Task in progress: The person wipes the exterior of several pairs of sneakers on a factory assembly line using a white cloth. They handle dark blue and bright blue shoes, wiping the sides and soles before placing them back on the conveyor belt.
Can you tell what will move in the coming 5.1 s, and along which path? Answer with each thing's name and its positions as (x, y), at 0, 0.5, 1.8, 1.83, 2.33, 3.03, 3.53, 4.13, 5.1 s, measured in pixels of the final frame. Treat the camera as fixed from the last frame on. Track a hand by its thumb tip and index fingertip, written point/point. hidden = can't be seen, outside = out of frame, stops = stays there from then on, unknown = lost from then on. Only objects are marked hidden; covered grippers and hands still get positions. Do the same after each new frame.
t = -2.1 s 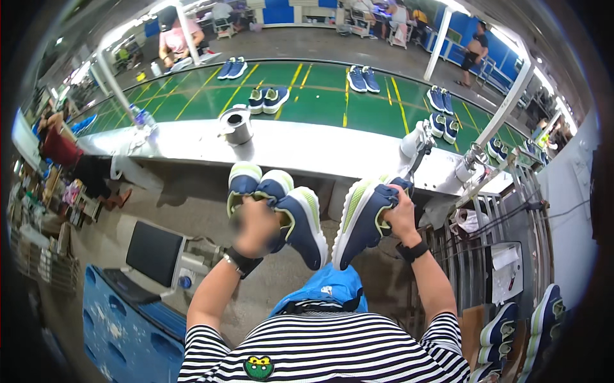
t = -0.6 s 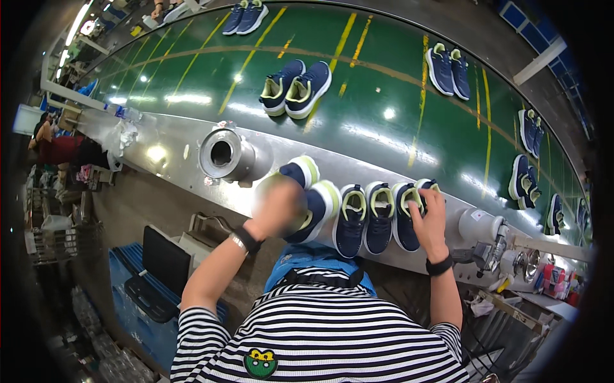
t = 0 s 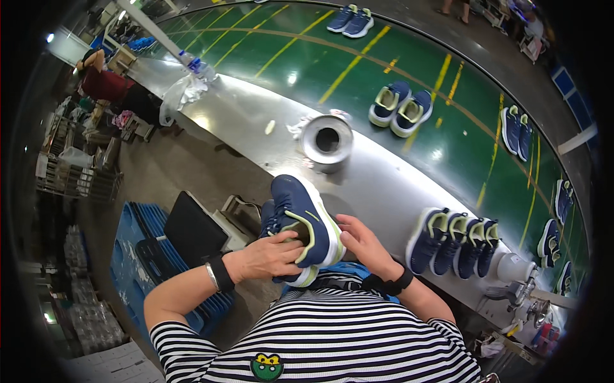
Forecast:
navy sneaker with white sole and lime lining: (275, 235) (210, 177) (229, 109) (228, 107) (217, 107) (213, 107) (215, 105) (221, 109) (221, 112)
navy sneaker with white sole and lime lining: (305, 220) (273, 171) (266, 120) (267, 120) (254, 98) stops
left hand: (291, 267)/(296, 267) (208, 203)/(204, 200) (224, 106)/(233, 101) (221, 105)/(232, 100) (209, 103)/(225, 100) (207, 103)/(223, 100) (209, 102)/(225, 99) (214, 102)/(230, 103) (215, 102)/(227, 105)
right hand: (338, 237)/(337, 218) (276, 183)/(273, 180) (255, 126)/(268, 121) (256, 127)/(270, 122) (232, 99)/(236, 93) (230, 89)/(228, 83) (233, 86)/(232, 84) (273, 110)/(274, 109) (309, 131)/(317, 133)

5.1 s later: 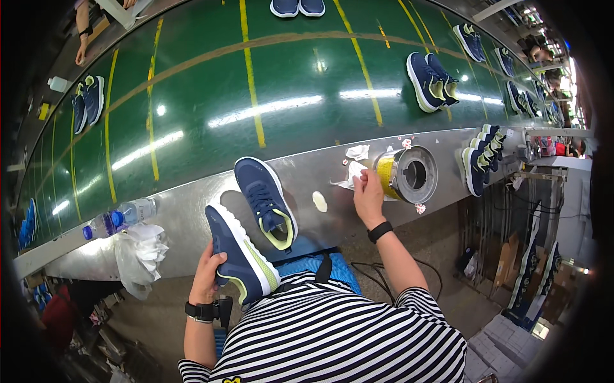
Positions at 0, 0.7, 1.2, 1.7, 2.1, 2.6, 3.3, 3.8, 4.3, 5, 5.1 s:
navy sneaker with white sole and lime lining: (240, 255) (244, 250) (243, 248) (240, 250) (238, 254) (219, 257) (202, 263) stops
small white cloth: (351, 176) (352, 203) (414, 206) (413, 176) (408, 169) (343, 236) (205, 235) (203, 229) (199, 226) (194, 224) (195, 234)
left hand: (225, 256)/(225, 236) (232, 253)/(230, 231) (232, 250)/(230, 228) (224, 253)/(226, 229) (224, 254)/(222, 232) (204, 253)/(195, 223) (202, 255)/(194, 224) stops
right hand: (354, 178)/(362, 173) (357, 184)/(358, 183) (417, 186)/(416, 182) (411, 176)/(412, 171) (410, 169)/(409, 165) (346, 231)/(346, 223) (209, 235)/(211, 230) (209, 232)/(210, 229) (206, 228)/(208, 226) (205, 229)/(204, 227) (207, 240)/(206, 238)

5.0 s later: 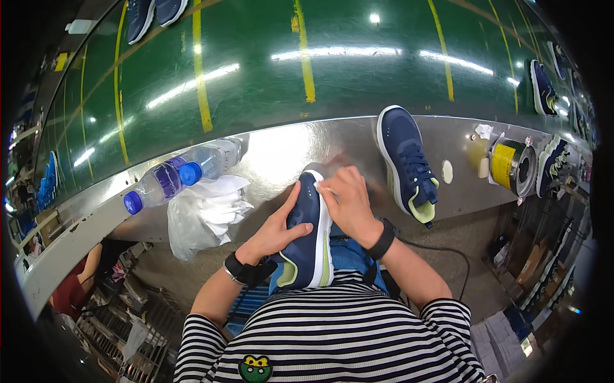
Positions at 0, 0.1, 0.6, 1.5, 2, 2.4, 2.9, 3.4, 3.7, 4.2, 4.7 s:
navy sneaker with white sole and lime lining: (307, 232) (307, 231) (305, 231) (314, 232) (316, 229) (314, 230) (307, 230) (306, 231) (305, 232) (328, 187) (348, 156)
small white cloth: (323, 186) (325, 199) (324, 212) (334, 205) (336, 185) (334, 182) (325, 181) (322, 205) (320, 206) (398, 243) hidden
right hand: (324, 190)/(323, 187) (328, 205)/(327, 202) (328, 217)/(326, 214) (321, 205)/(330, 205) (325, 187)/(332, 189) (325, 183)/(333, 184) (321, 184)/(323, 176) (324, 212)/(322, 209) (322, 213)/(320, 210) (411, 229)/(414, 224) (377, 238)/(372, 234)

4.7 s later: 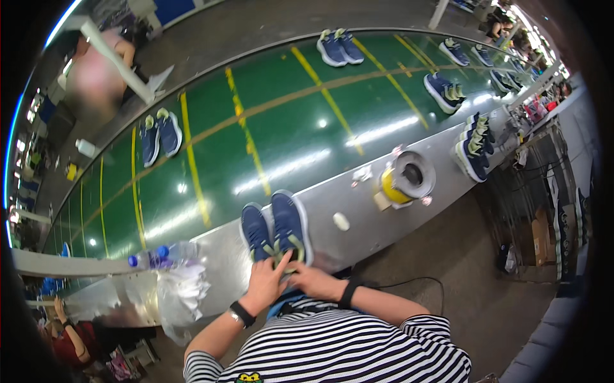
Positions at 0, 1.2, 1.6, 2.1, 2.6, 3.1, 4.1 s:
navy sneaker with white sole and lime lining: (257, 235) (360, 104) stops
navy sneaker with white sole and lime lining: (291, 227) (380, 101) stops
navy sneaker with white sole and lime lining: (471, 161) (471, 161) (466, 166) (470, 165) (272, 192) (272, 241) (277, 242)
navy sneaker with white sole and lime lining: (477, 146) (477, 146) (477, 153) (480, 141) (260, 178) (231, 255) (238, 266)
small white cloth: hidden (441, 261) (475, 229) (469, 225) (374, 253) (305, 237) (303, 236)
left hand: (287, 283)/(291, 254) (384, 109)/(380, 94) (457, 146)/(461, 140) (462, 146)/(460, 144) (253, 222)/(245, 214) (262, 279)/(252, 273) (243, 281)/(244, 272)
right hand: (297, 286)/(292, 284) (439, 257)/(437, 256) (474, 227)/(472, 227) (469, 223)/(467, 221) (374, 250)/(370, 245) (307, 236)/(303, 231) (290, 253)/(285, 246)

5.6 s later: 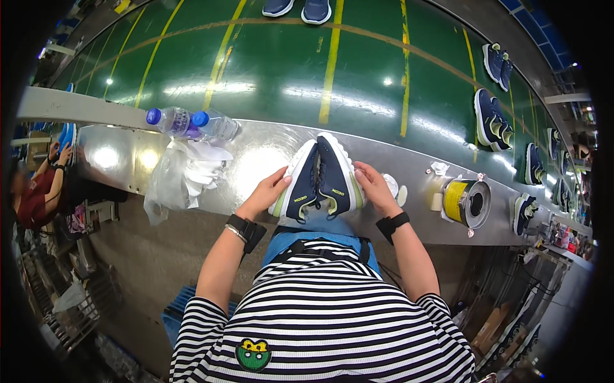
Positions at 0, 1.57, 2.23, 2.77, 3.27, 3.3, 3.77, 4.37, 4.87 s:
navy sneaker with white sole and lime lining: (338, 176) (328, 164) stops
navy sneaker with white sole and lime lining: (298, 182) (278, 172) (278, 233) (279, 231) (300, 235) (300, 236) (304, 236) (332, 235) (373, 237)
small white cloth: (390, 186) (390, 186) (390, 186) (390, 186) (390, 186) (390, 186) (390, 186) (370, 219) (399, 235)
left hand: (290, 180)/(287, 167) (245, 183)/(244, 172) (296, 224)/(281, 195) (298, 227)/(285, 197) (310, 227)/(294, 203) (311, 228)/(294, 204) (310, 225)/(293, 205) (353, 227)/(338, 197) (379, 240)/(380, 214)
right hand: (355, 173)/(354, 164) (291, 205)/(307, 159) (311, 229)/(306, 207) (313, 219)/(311, 216) (428, 176)/(429, 177) (429, 175)/(430, 175) (408, 187)/(412, 177) (363, 223)/(368, 220) (402, 228)/(404, 226)

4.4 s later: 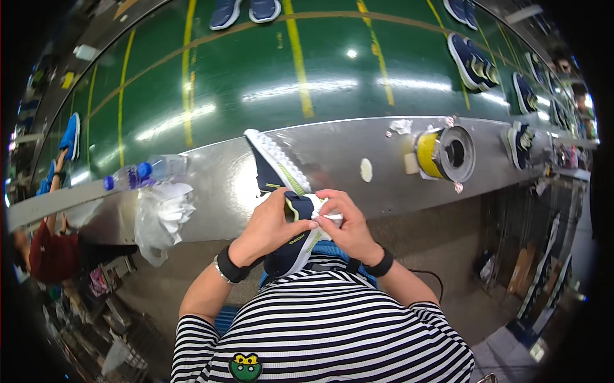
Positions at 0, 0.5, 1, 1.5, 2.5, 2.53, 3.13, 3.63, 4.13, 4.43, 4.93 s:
navy sneaker with white sole and lime lining: (294, 237) (342, 225) (349, 199) (350, 199) (352, 200) (351, 201) (349, 200) (348, 201) (348, 202) (348, 199) (344, 199)
small white cloth: (324, 213) (373, 215) (371, 199) (369, 185) (368, 194) (369, 195) (358, 207) (360, 197) (365, 179) (362, 214) (366, 213)
left hand: (312, 223)/(291, 197) (351, 226)/(344, 199) (354, 202)/(347, 176) (353, 203)/(349, 180) (357, 186)/(351, 171) (357, 185)/(351, 171) (357, 180)/(351, 169) (355, 183)/(350, 171) (355, 181)/(348, 171) (353, 181)/(347, 170) (351, 180)/(343, 166)
right hand: (322, 217)/(325, 213) (380, 205)/(382, 202) (368, 195)/(371, 191) (367, 184)/(368, 180) (367, 195)/(371, 188) (366, 196)/(370, 189) (352, 210)/(357, 206) (359, 199)/(363, 196) (360, 182)/(366, 179) (358, 213)/(361, 210) (367, 212)/(367, 209)

